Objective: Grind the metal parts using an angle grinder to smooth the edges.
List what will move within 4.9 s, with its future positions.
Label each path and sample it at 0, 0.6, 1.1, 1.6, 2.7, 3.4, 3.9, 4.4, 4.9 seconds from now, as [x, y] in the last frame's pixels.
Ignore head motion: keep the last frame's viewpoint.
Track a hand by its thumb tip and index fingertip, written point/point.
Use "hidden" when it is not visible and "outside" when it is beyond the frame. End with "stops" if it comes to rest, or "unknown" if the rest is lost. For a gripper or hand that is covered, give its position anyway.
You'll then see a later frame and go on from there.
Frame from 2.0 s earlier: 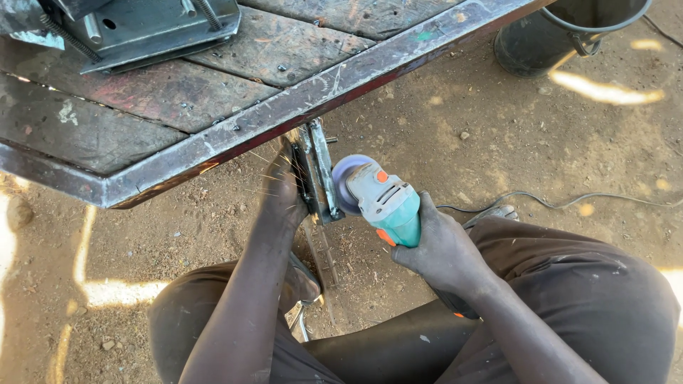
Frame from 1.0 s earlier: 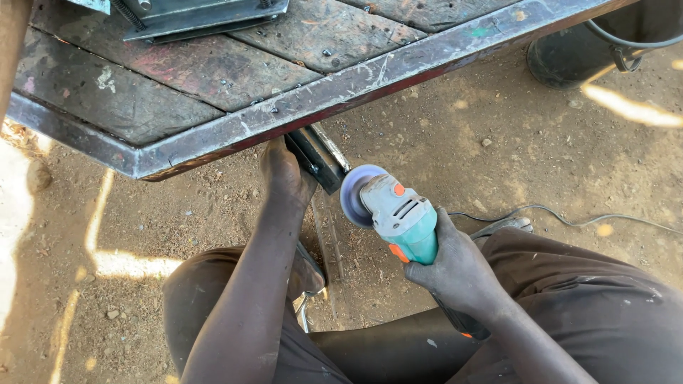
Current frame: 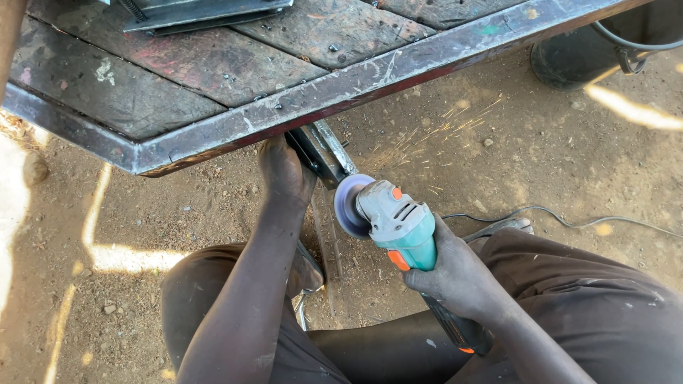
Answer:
teal angle grinder: [412, 243] [431, 227] [435, 225] [423, 225] [425, 229] [422, 248] [413, 250] stops
left hand: [292, 123]/[295, 121] [293, 128]/[295, 122] [299, 129]/[300, 129] [305, 128]/[310, 135] [299, 129]/[306, 137] [302, 137]/[294, 136] [312, 130]/[306, 133] [307, 131]/[307, 131] [295, 127]/[301, 126]
right hand: [410, 276]/[401, 219] [411, 259]/[434, 217] [412, 249]/[438, 215] [412, 251]/[440, 215] [417, 256]/[443, 214] [413, 261]/[411, 240] [406, 261]/[395, 248] [392, 268]/[399, 242] [391, 266]/[402, 236]

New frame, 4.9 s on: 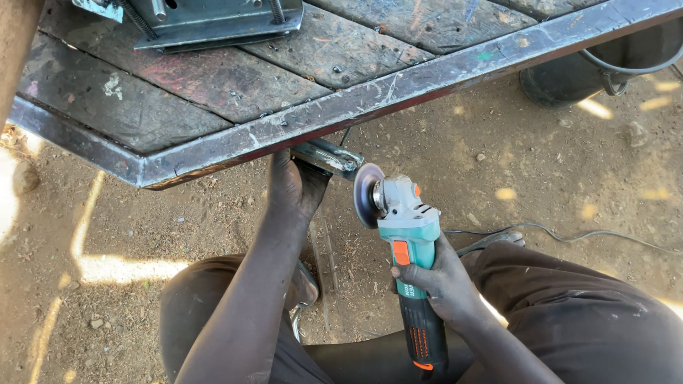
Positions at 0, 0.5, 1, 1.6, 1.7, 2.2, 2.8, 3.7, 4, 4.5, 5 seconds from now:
teal angle grinder: [411, 256] [417, 253] [411, 266] [410, 268] [408, 269] [473, 220] [456, 222] [465, 223] [448, 234] [441, 237] [443, 231]
welded metal bracket with bolts: [326, 157] [315, 168] [314, 172] [315, 173] [318, 173] [351, 185] [371, 196] [364, 176] [359, 173] [356, 168] [360, 174]
left hand: [299, 135]/[305, 134] [298, 127]/[305, 125] [286, 156]/[298, 155] [303, 144]/[326, 147] [306, 143]/[330, 147] [332, 128]/[366, 162] [361, 166]/[371, 199] [346, 150]/[359, 181] [338, 144]/[357, 170] [337, 143]/[348, 171] [351, 148]/[350, 171]
right hand: [392, 270]/[403, 241] [403, 265]/[409, 239] [393, 285]/[404, 253] [392, 288]/[399, 248] [391, 289]/[399, 249] [450, 232]/[470, 209] [438, 242]/[469, 215] [439, 237]/[457, 213] [426, 246]/[443, 219] [420, 252]/[436, 222] [425, 252]/[434, 217]

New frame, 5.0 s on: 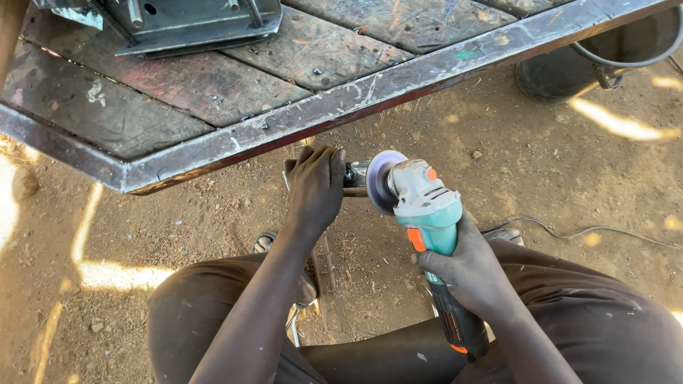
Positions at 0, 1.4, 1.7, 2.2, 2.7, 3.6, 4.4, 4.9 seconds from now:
teal angle grinder: [434, 235] [488, 253] [486, 245] [511, 226] [483, 213] [505, 218] [470, 241] [458, 236]
welded metal bracket with bolts: [350, 177] [311, 331] hidden outside outside outside hidden hidden
welded metal bracket with bolts: hidden outside outside outside outside outside [353, 230] [365, 221]
left hand: [341, 152]/[341, 175] [332, 324]/[324, 287] unknown
right hand: [416, 256]/[426, 220] [475, 247]/[478, 234] [476, 240]/[471, 232] [493, 227]/[487, 228] [467, 223]/[458, 222] [491, 224]/[492, 210] [450, 239]/[464, 226] [434, 254]/[465, 230]

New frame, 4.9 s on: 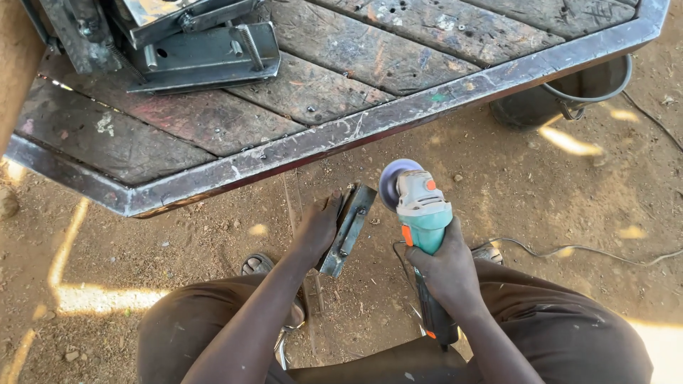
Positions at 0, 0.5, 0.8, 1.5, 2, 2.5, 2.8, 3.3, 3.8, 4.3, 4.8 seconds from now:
teal angle grinder: [426, 234] [424, 234] [424, 232] [414, 242] [430, 239] [401, 253] [406, 251] [401, 261] [402, 261] [401, 263] [395, 271]
welded metal bracket with bolts: [348, 228] [349, 232] [350, 233] [344, 245] [340, 210] [336, 204] [338, 204] [332, 204] [334, 209] [336, 212] [330, 208]
left hand: [336, 200]/[342, 216] [349, 197]/[355, 216] [347, 193]/[355, 216] [341, 200]/[347, 217] [325, 174]/[338, 195] [321, 176]/[343, 181] [325, 175]/[345, 182] [314, 171]/[330, 179] [320, 175]/[332, 197] [322, 181]/[338, 189] [310, 176]/[329, 188]
right hand: [405, 249]/[432, 229] [404, 252]/[430, 228] [409, 251]/[436, 222] [401, 263]/[426, 229] [408, 252]/[426, 223] [385, 277]/[392, 229] [387, 273]/[397, 227] [399, 270]/[381, 265] [404, 268]/[381, 265] [398, 272]/[383, 267] [387, 281]/[386, 268]

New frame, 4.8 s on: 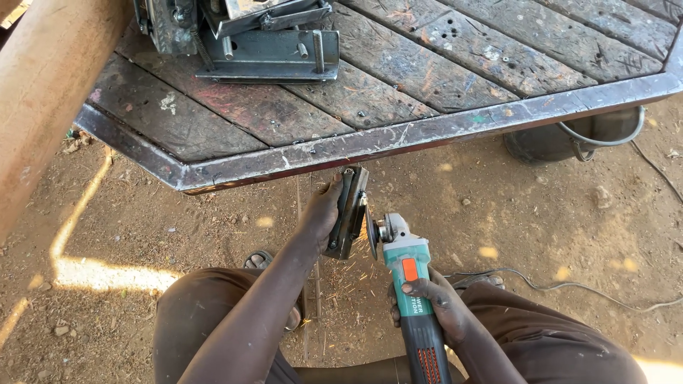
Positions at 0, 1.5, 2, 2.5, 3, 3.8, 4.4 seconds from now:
teal angle grinder: [410, 279] [421, 265] [426, 259] [426, 260] [426, 262] [428, 264] [427, 257]
welded metal bracket with bolts: [349, 212] [356, 222] [358, 219] [357, 229] [356, 233] [355, 233] [353, 209]
left hand: [338, 178]/[353, 192] [351, 187]/[357, 199] [351, 203]/[362, 205] [367, 203]/[370, 209] [364, 204]/[374, 210] [366, 203]/[366, 212] [334, 184]/[353, 191]
right hand: [402, 288]/[401, 276] [411, 288]/[425, 241] [415, 281]/[420, 243] [409, 276]/[420, 234] [413, 283]/[421, 238] [413, 283]/[423, 240] [411, 277]/[431, 237]

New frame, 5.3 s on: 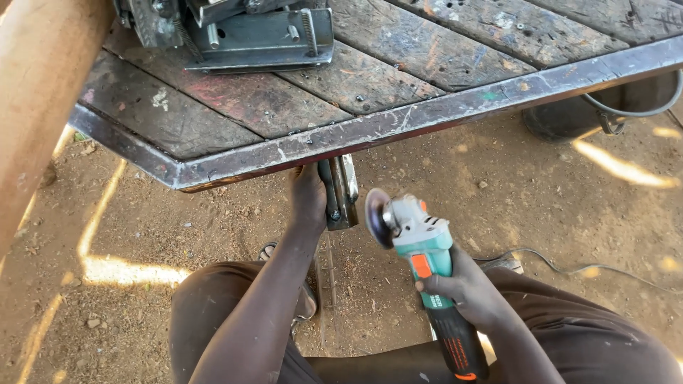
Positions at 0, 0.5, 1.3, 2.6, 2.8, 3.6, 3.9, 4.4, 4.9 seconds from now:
teal angle grinder: [430, 269] [415, 284] [419, 284] [421, 283] [422, 270] [413, 269] [414, 271] [429, 249] [414, 256]
left hand: [318, 156]/[325, 166] [327, 149]/[337, 164] [329, 153]/[338, 166] [325, 158]/[338, 167] [322, 159]/[328, 167] [308, 156]/[317, 157] [313, 155]/[315, 156] [330, 160]/[319, 180] [329, 157]/[325, 180]
right hand: [416, 284]/[417, 257] [401, 304]/[397, 267] [406, 305]/[401, 278] [417, 314]/[400, 263] [419, 297]/[412, 248] [408, 295]/[408, 255] [409, 295]/[409, 253] [419, 273]/[442, 247] [406, 281]/[429, 261]

